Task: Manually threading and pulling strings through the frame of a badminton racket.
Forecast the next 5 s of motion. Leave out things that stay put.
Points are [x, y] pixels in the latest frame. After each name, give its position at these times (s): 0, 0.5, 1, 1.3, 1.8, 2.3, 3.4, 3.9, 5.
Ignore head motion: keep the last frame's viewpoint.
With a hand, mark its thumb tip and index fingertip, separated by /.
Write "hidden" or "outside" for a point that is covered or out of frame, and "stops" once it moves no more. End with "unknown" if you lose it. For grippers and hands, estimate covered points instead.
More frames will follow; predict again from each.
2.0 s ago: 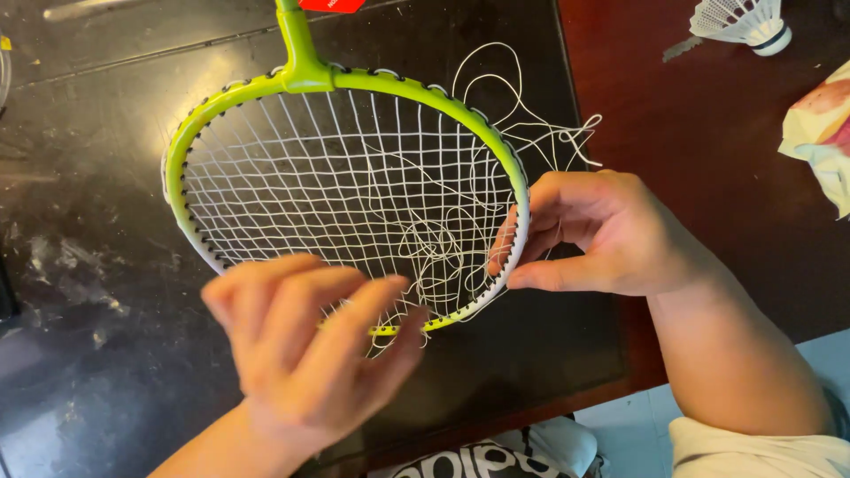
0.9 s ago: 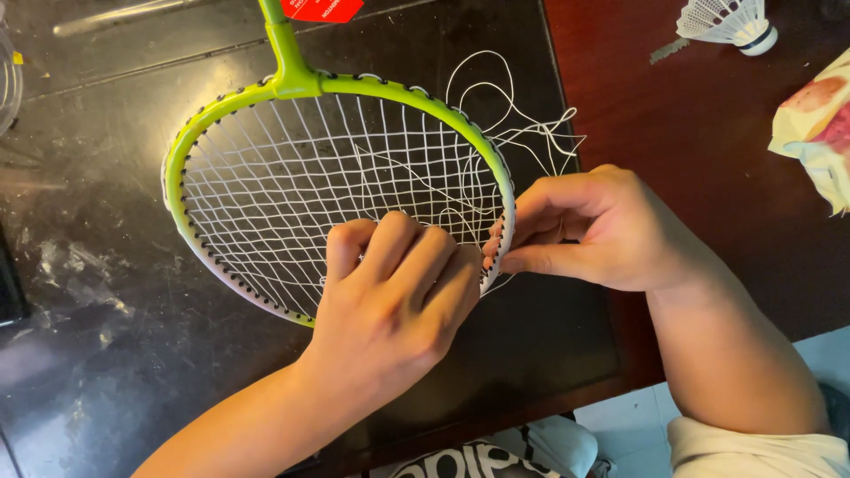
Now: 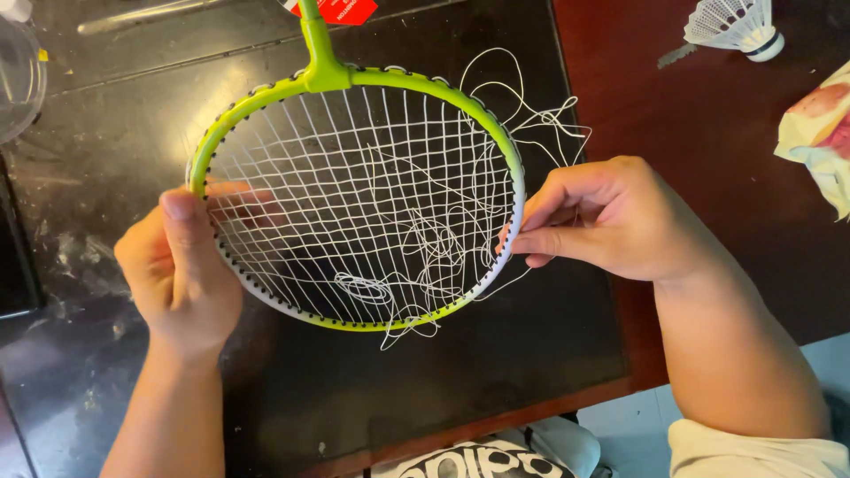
green and white badminton racket: [356, 199] [335, 210] [341, 195] [324, 189] [337, 186] [347, 190] [400, 167] [414, 168] [397, 181]
white racket string: [445, 239] [441, 247] [434, 251] [426, 249] [456, 231] [448, 225] [433, 219] [418, 232] [402, 242]
left hand: [179, 204]/[238, 195] [149, 206]/[209, 234] [170, 214]/[202, 230] [148, 214]/[185, 230] [160, 227]/[194, 239] [172, 227]/[202, 237] [400, 304]/[373, 320] [396, 423]/[374, 416] [368, 330]/[346, 322]
right hand: [529, 246]/[524, 234] [761, 124]/[759, 115] [517, 246]/[513, 224] [539, 219]/[532, 220] [737, 129]/[723, 161] [527, 198]/[562, 159] [508, 196]/[506, 209] [509, 193]/[507, 213] [424, 285]/[427, 276]

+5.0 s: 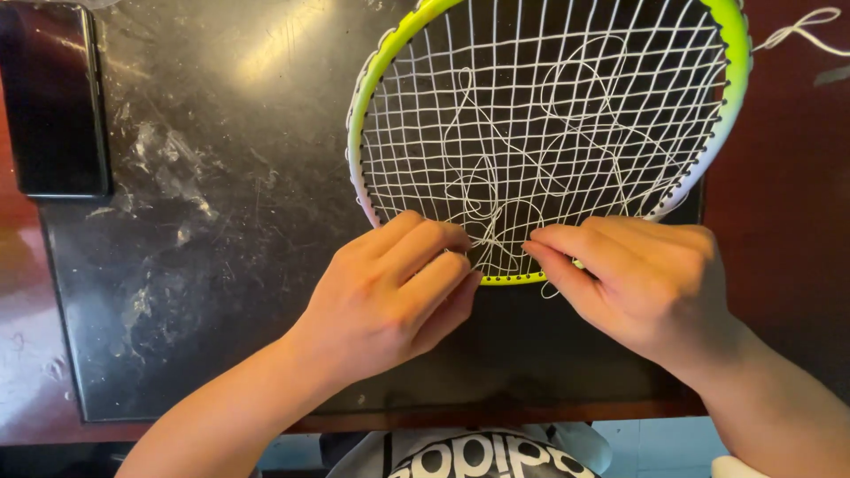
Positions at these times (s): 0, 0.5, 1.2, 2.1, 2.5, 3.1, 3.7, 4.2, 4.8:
white racket string: [531, 193] [519, 200] [512, 196] [517, 201] [508, 201] stops
left hand: [469, 281]/[456, 267] [463, 281]/[426, 285] [461, 245]/[451, 169] [471, 274]/[467, 254] [466, 254]/[477, 214] [469, 263]/[483, 225] [462, 266]/[483, 228] [464, 269]/[484, 223] [473, 262]/[475, 225]
right hand: [536, 245]/[548, 236] [534, 252]/[549, 249] [516, 248]/[512, 206] [515, 248]/[522, 233] [502, 269]/[520, 252] [502, 259]/[506, 218] [522, 253]/[530, 236] [521, 254]/[533, 237] [510, 254]/[526, 241]

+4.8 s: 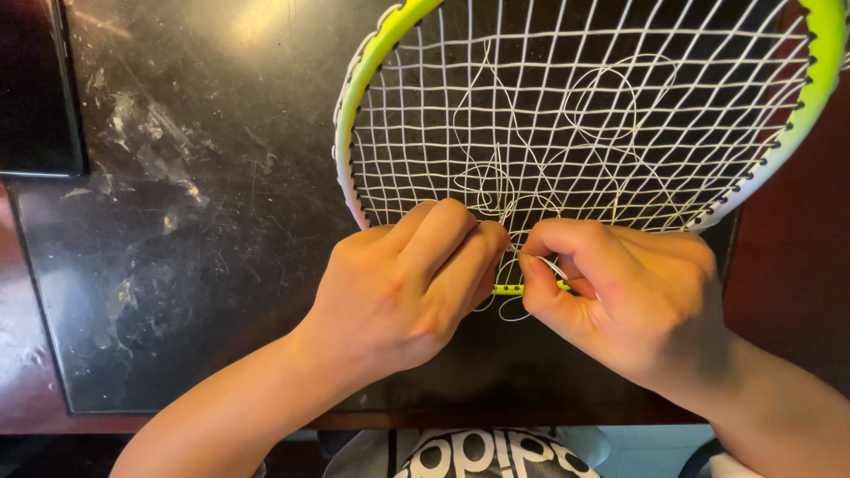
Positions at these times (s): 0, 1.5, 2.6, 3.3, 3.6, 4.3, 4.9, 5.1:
left hand: [487, 265]/[492, 227] [486, 278]/[504, 237] [491, 256]/[487, 229] [486, 252]/[480, 232] [481, 250]/[476, 230] [459, 269]/[459, 248] [459, 268]/[459, 246] [486, 322]/[510, 280]
right hand: [527, 257]/[545, 245] [532, 254]/[545, 239] [529, 252]/[534, 235] [517, 251]/[523, 235] [518, 251]/[525, 229] [510, 250]/[539, 233] [503, 249]/[516, 232] [506, 255]/[522, 233]

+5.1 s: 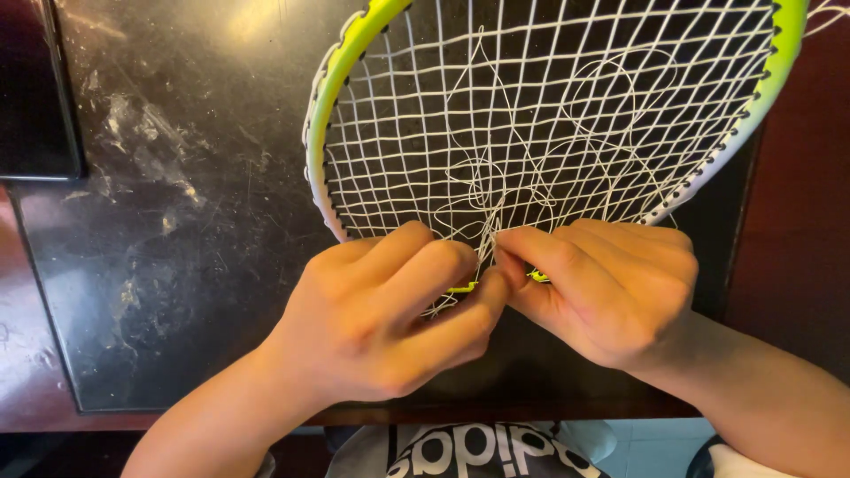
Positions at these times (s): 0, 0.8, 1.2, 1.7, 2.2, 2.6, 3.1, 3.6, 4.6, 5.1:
green and white badminton racket: [547, 109] [562, 110] [561, 107] [504, 112] [473, 113] [468, 113] [471, 118] [477, 118] [466, 112] [458, 114]
white racket string: [511, 193] [513, 196] [504, 200] [502, 192] [537, 174] [561, 159] [548, 156] [540, 140] [561, 156] [566, 141]
left hand: [477, 322]/[500, 280] [457, 296]/[467, 267] [414, 318]/[422, 293] [409, 246]/[371, 171] [302, 140]/[320, 149] [299, 136]/[320, 149] [303, 140]/[324, 153] [302, 150]/[326, 161] [290, 147]/[314, 164] [283, 154]/[310, 169]
right hand: [499, 251]/[514, 229] [507, 253]/[520, 239] [504, 247]/[517, 240] [596, 331]/[634, 288] [773, 180]/[756, 163] [744, 187]/[761, 173] [666, 203]/[661, 186] outside outside [847, 58]/[835, 50]

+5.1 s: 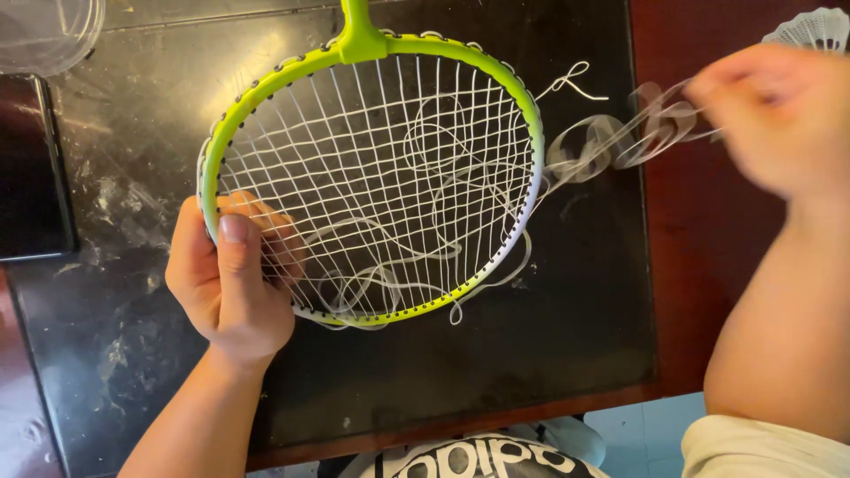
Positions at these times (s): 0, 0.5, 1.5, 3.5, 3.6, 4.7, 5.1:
white racket string: [498, 186] hidden hidden [661, 157] [661, 165] [737, 54] [613, 124]

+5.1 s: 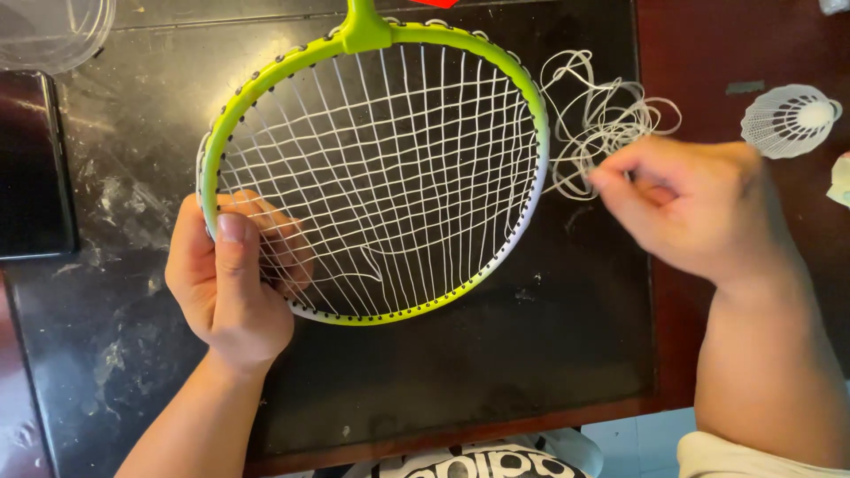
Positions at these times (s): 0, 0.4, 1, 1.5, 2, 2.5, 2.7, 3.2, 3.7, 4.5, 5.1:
green and white badminton racket: [373, 173] [375, 173] [374, 172] [385, 175] [403, 182] [398, 181] [392, 180] [406, 188] [406, 188] [402, 179] [386, 175]
white racket string: [611, 130] [660, 90] [652, 104] [595, 72] [545, 30] [545, 26] [573, 21] [661, 101] [617, 141] [636, 123] [636, 129]
left hand: [228, 221]/[259, 237] [232, 218]/[261, 226] [234, 213]/[259, 221] [242, 203]/[264, 213] [261, 208]/[277, 218] [259, 211]/[273, 221] [252, 212]/[268, 222] [354, 301]/[338, 294] [563, 363]/[568, 324] [537, 315]/[541, 285] [522, 318]/[559, 263]
right hand: [591, 187]/[601, 183] [689, 122]/[702, 134] [667, 198]/[665, 136] [612, 91]/[618, 113] [609, 25]/[706, 102] [612, 23]/[698, 89] [669, 66]/[748, 29] [754, 343]/[796, 323] [564, 344]/[591, 349] [594, 270]/[601, 260] [584, 247]/[581, 238]

